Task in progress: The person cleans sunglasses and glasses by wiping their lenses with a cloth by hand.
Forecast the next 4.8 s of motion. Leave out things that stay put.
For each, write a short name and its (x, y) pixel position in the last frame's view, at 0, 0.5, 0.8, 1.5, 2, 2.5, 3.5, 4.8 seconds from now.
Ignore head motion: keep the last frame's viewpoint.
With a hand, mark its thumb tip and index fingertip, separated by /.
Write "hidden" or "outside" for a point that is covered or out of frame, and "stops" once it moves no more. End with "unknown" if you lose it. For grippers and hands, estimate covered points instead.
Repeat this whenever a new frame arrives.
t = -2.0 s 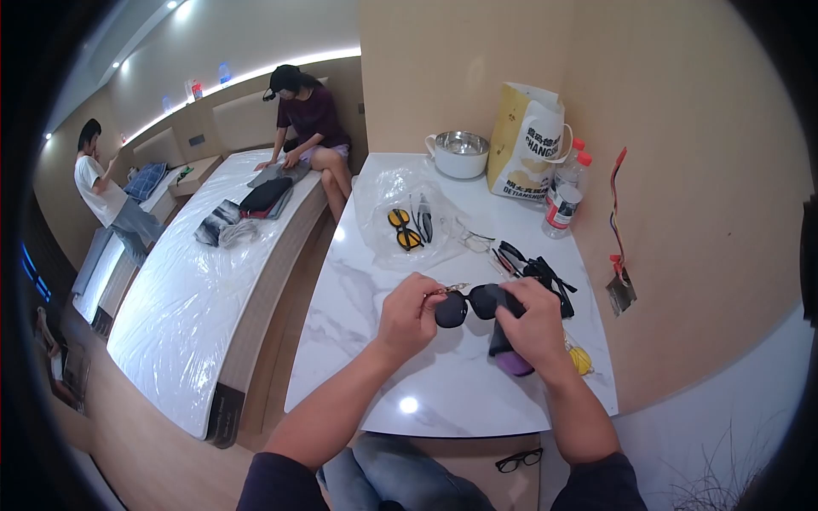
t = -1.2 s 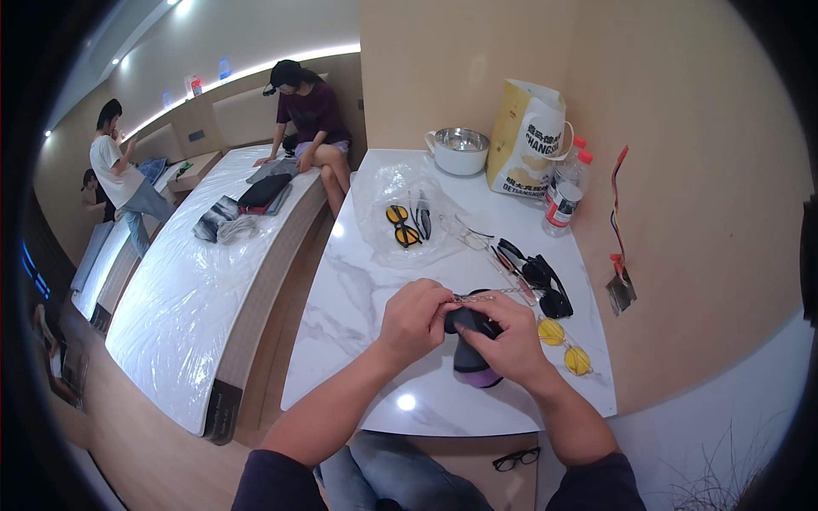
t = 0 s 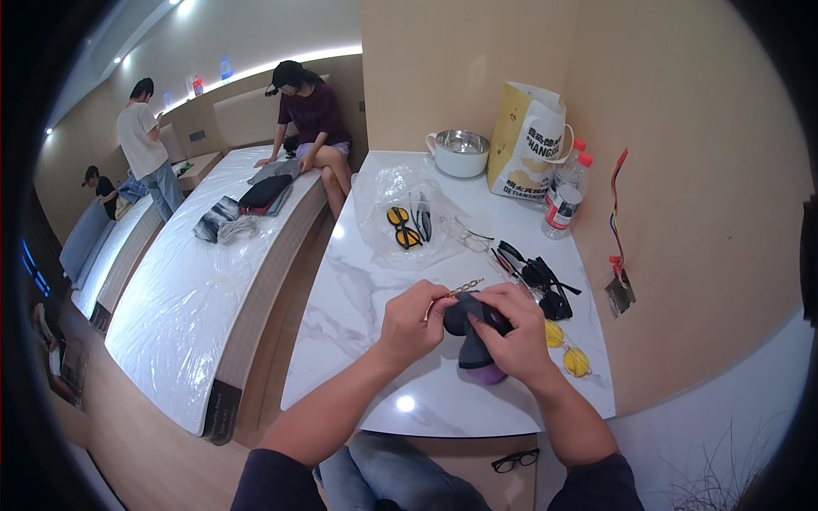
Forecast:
black sunglasses with chain-link arms: (465, 314) (461, 318) (461, 316) (460, 317) (456, 293) (468, 296) (466, 306) (460, 260)
gray and purple cleaning cloth: (481, 346) (472, 350) (470, 348) (471, 351) (488, 366) (493, 362) (484, 365) (488, 370)
left hand: (448, 297)/(446, 295) (444, 297)/(441, 295) (448, 300)/(445, 298) (447, 298)/(444, 296) (420, 271)/(418, 275) (441, 278)/(447, 287) (445, 312)/(467, 295) (414, 268)/(415, 285)
right hand: (476, 321)/(475, 297) (462, 339)/(455, 315) (467, 327)/(466, 303) (467, 330)/(463, 308) (476, 350)/(466, 336) (480, 298)/(480, 284) (485, 320)/(478, 302) (483, 340)/(479, 321)

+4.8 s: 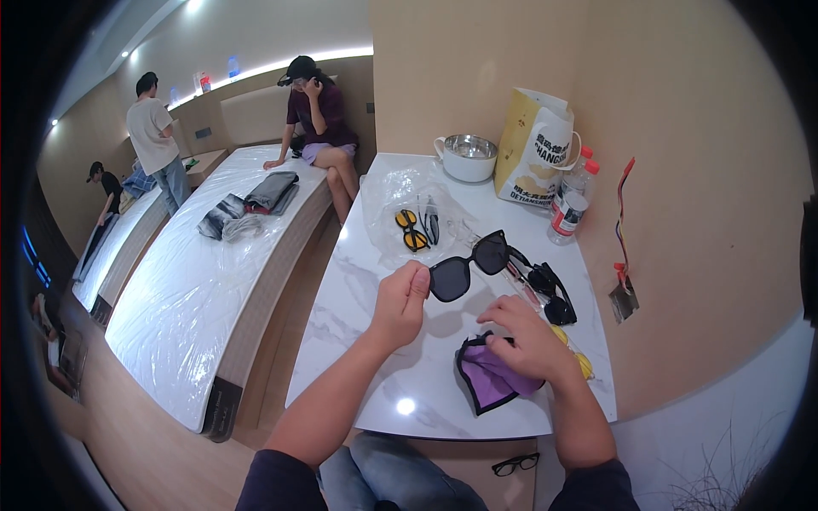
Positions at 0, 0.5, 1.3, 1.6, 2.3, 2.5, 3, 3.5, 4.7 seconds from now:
black sunglasses with chain-link arms: (469, 263) (466, 267) (466, 270) (465, 271) (464, 271) (466, 269) (463, 268) (477, 266) (498, 286)
gray and purple cleaning cloth: (493, 373) (489, 386) (489, 392) (488, 393) (482, 370) (468, 372) (474, 365) (533, 292) (525, 280)
left hand: (424, 270)/(424, 287) (425, 270)/(423, 285) (427, 272)/(424, 287) (427, 272)/(426, 288) (428, 273)/(425, 288) (429, 269)/(427, 287) (428, 271)/(426, 286) (434, 274)/(433, 291) (460, 288)/(456, 297)
right hand: (489, 343)/(486, 324) (482, 364)/(483, 357) (481, 393)/(482, 338) (484, 393)/(490, 348) (500, 346)/(500, 333) (476, 385)/(471, 371) (474, 375)/(468, 351) (545, 291)/(552, 269) (533, 297)/(528, 266)

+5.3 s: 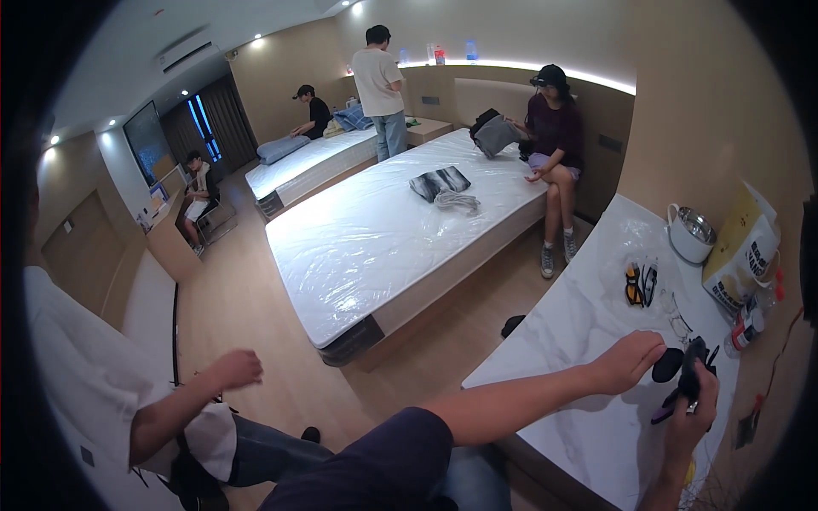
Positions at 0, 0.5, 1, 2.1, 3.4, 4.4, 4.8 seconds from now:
gray and purple cleaning cloth: (690, 374) (699, 378) (707, 372) (695, 379) (677, 380) stops
right hand: (691, 394)/(699, 365) (699, 396)/(711, 366) (696, 388)/(710, 364) (688, 390)/(701, 364) (664, 401)/(675, 372) stops

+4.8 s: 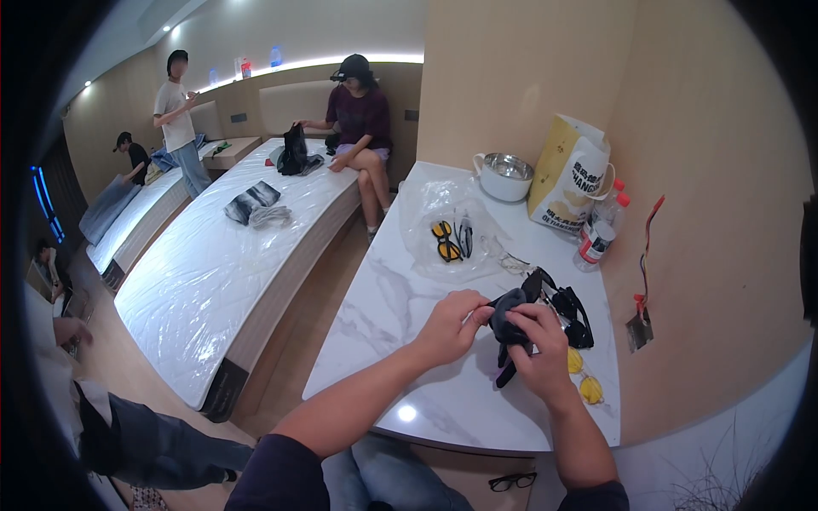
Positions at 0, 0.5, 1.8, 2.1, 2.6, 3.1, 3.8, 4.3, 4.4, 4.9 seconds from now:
black sunglasses with chain-link arms: (514, 299) (511, 307) (510, 302) (512, 292) (526, 311) (523, 320) (526, 327) (522, 327) (518, 330) (477, 276)
gray and purple cleaning cloth: (510, 326) (519, 321) (505, 329) (519, 375) (513, 370) stops
left hand: (487, 312)/(485, 312) (490, 315)/(486, 316) (484, 310)/(482, 310) (478, 299)/(476, 302) (481, 303)/(487, 300) (479, 307)/(487, 305) (483, 313)/(493, 308) (484, 313)/(504, 305) (483, 310)/(500, 305) (436, 274)/(446, 277)
right hand: (514, 340)/(510, 314) (519, 337)/(518, 310) (509, 348)/(504, 323) (505, 358)/(499, 338) (566, 294)/(564, 279) (544, 307)/(537, 307) (562, 295)/(550, 305) (566, 293)/(550, 305) (562, 296)/(544, 315) (571, 292)/(547, 308)

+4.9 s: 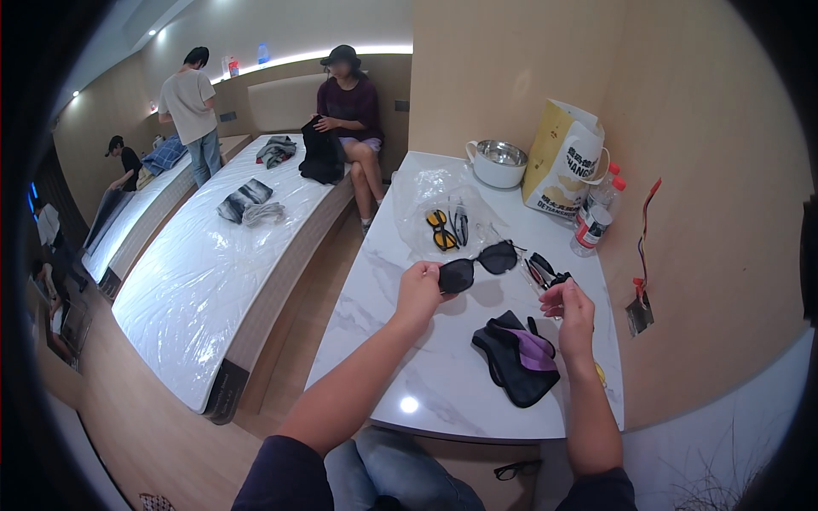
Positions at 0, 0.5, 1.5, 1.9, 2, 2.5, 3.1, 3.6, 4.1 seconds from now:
black sunglasses with chain-link arms: (477, 264) (446, 248) (428, 228) (426, 236) (422, 232) (411, 231) stops
yellow-lens glasses with thin metal frame: (598, 370) (598, 370) (598, 370) (598, 370) (598, 370) (574, 344) (580, 354) (536, 338) (483, 316)
left hand: (434, 263)/(445, 266) (413, 262)/(422, 260) (408, 237)/(415, 241) (416, 238)/(410, 244) (413, 239)/(406, 237) (416, 247)/(415, 234) (480, 284)/(483, 277) (480, 280)/(480, 272) (471, 326)/(475, 321)
right hand: (572, 278)/(548, 295) (555, 283)/(538, 304) (542, 288)/(529, 307) (535, 292)/(526, 309) (536, 290)/(526, 307) (579, 297)/(579, 296) (587, 348)/(591, 343) unknown

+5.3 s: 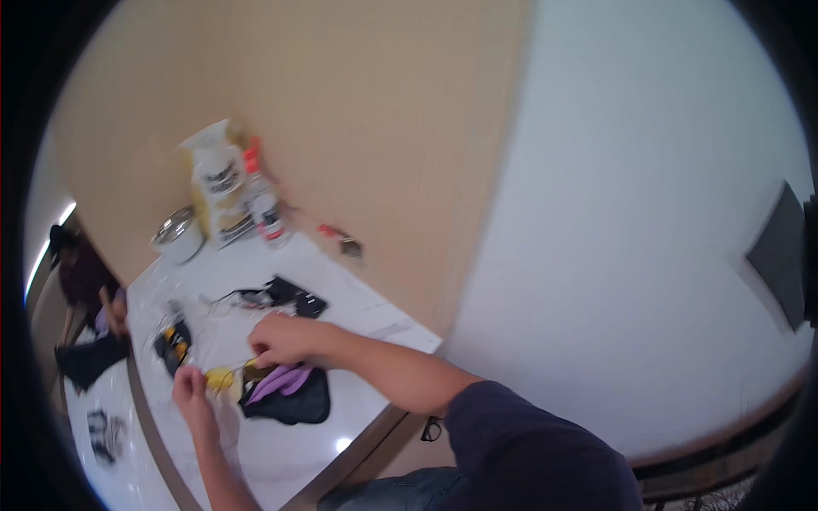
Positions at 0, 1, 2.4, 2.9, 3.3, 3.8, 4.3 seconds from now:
gray and purple cleaning cloth: (286, 393) (286, 393) (273, 377) (281, 356) (279, 370) (292, 364) (292, 364)
yellow-lens glasses with thin metal frame: (235, 373) (233, 354) (202, 354) (196, 347) (201, 361) (233, 356) (250, 336)
left hand: (197, 369)/(199, 376) (195, 368)/(197, 367) (179, 370)/(183, 372) (177, 370)/(181, 368) (188, 374)/(187, 363) (204, 357)/(201, 355) (224, 347)/(223, 344)
right hand: (262, 367)/(265, 357) (249, 319)/(252, 314) (274, 374)/(247, 359) (286, 348)/(264, 340) (282, 378)/(265, 346) (275, 331)/(277, 327) (284, 281)/(289, 284)

